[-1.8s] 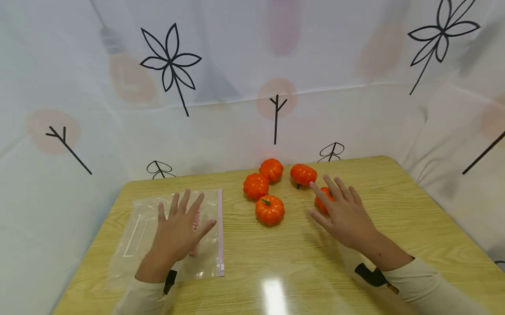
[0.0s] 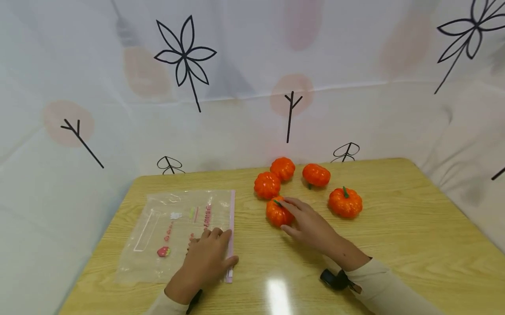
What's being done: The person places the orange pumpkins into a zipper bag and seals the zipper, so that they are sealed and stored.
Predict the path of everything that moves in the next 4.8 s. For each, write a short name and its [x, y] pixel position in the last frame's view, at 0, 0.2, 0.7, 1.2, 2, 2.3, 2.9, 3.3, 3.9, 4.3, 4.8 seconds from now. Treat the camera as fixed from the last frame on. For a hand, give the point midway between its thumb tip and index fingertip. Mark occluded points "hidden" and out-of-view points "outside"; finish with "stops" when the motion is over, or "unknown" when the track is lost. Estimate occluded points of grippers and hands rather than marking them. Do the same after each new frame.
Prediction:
clear plastic zipper bag with pink strip: [180, 234] [180, 234] [181, 235] [185, 236] [187, 234] [186, 234] [187, 234] [186, 234] [187, 234] [189, 234] [192, 236]
small orange pumpkin: [280, 212] [281, 214] [279, 221] [279, 223] [276, 226] [276, 226] [275, 227] [275, 228] [274, 230] [272, 231] [267, 230]
right hand: [288, 215] [288, 217] [285, 224] [285, 226] [283, 230] [282, 230] [281, 230] [281, 231] [279, 233] [276, 235] [271, 233]

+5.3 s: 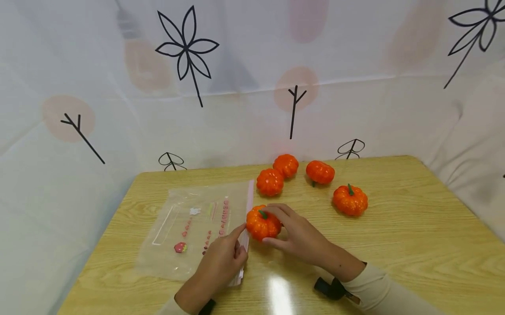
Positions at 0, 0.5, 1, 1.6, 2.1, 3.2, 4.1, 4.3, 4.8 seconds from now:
clear plastic zipper bag with pink strip: [198, 232] [198, 231] [202, 233] [207, 235] [208, 236] [210, 242] [212, 234] stops
left hand: [251, 237] [251, 235] [254, 234] [258, 236] [262, 239] [270, 247] stops

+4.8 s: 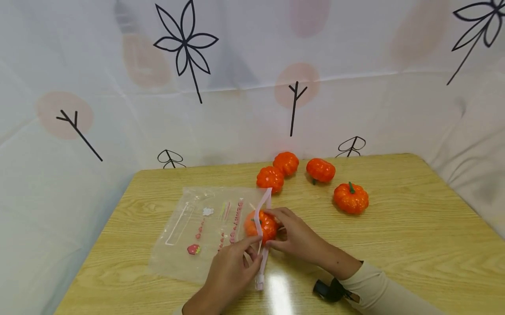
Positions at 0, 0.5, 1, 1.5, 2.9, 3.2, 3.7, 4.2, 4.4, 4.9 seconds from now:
small orange pumpkin: [261, 227] [258, 227] [254, 228] [251, 228] [243, 227] stops
small orange pumpkin: [270, 179] [270, 179] [270, 179] [270, 179] [270, 179] [270, 179] [268, 181] [272, 183] [275, 183] [281, 190]
left hand: [269, 249] [271, 251] [273, 251] [274, 253] [259, 262] stops
right hand: [272, 227] [272, 226] [274, 230] [273, 231] [282, 197] [277, 189] [268, 187] [271, 188] [274, 187] [282, 194]

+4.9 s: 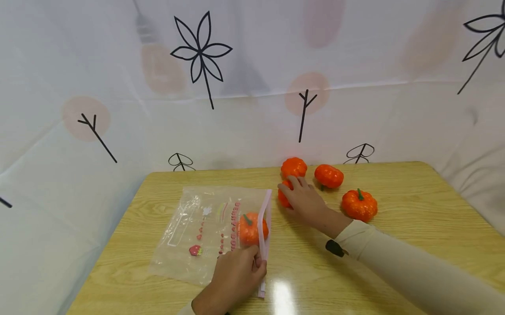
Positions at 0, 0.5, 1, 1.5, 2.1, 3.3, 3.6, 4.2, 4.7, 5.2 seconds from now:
clear plastic zipper bag with pink strip: [212, 236] [212, 237] [212, 238] [212, 238] [213, 240] [217, 243] [218, 245] [220, 247] stops
small orange pumpkin: [290, 194] [296, 201] [298, 212] [297, 220] [290, 231] [285, 234] [284, 236] [282, 237] stops
left hand: [268, 268] [268, 268] [268, 268] [268, 269] [270, 270] [275, 271] [276, 273] [277, 277] [280, 281] [281, 282]
right hand: [290, 198] [297, 204] [300, 213] [303, 222] [297, 227] [295, 233] [293, 234] [291, 236] stops

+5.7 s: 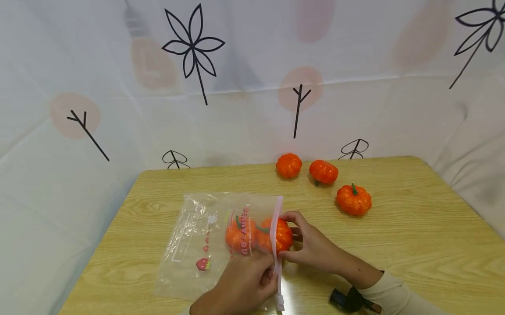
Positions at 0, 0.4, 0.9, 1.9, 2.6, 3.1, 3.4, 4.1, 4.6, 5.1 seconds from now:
small orange pumpkin: [241, 234] [240, 234] [239, 234] [236, 234] [233, 234] [231, 232] stops
small orange pumpkin: [275, 236] [274, 238] [273, 238] [270, 239] [266, 242] [261, 243] [260, 243] [257, 243] stops
right hand: [286, 237] [286, 238] [287, 240] [287, 237] [285, 242] [284, 244] [283, 244] [282, 245] [292, 239] [312, 229]

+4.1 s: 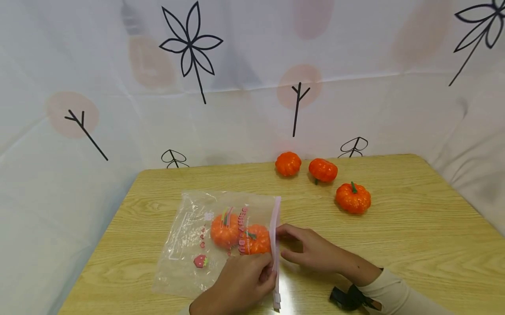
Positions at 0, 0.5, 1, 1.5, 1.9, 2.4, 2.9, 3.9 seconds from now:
small orange pumpkin: [353, 198] [353, 198] [353, 198] [353, 198] [353, 198] [353, 198] [352, 198] [340, 205]
right hand: [281, 244] [291, 238] [311, 227] [330, 207] [344, 195] [355, 191] [357, 194] [346, 203]

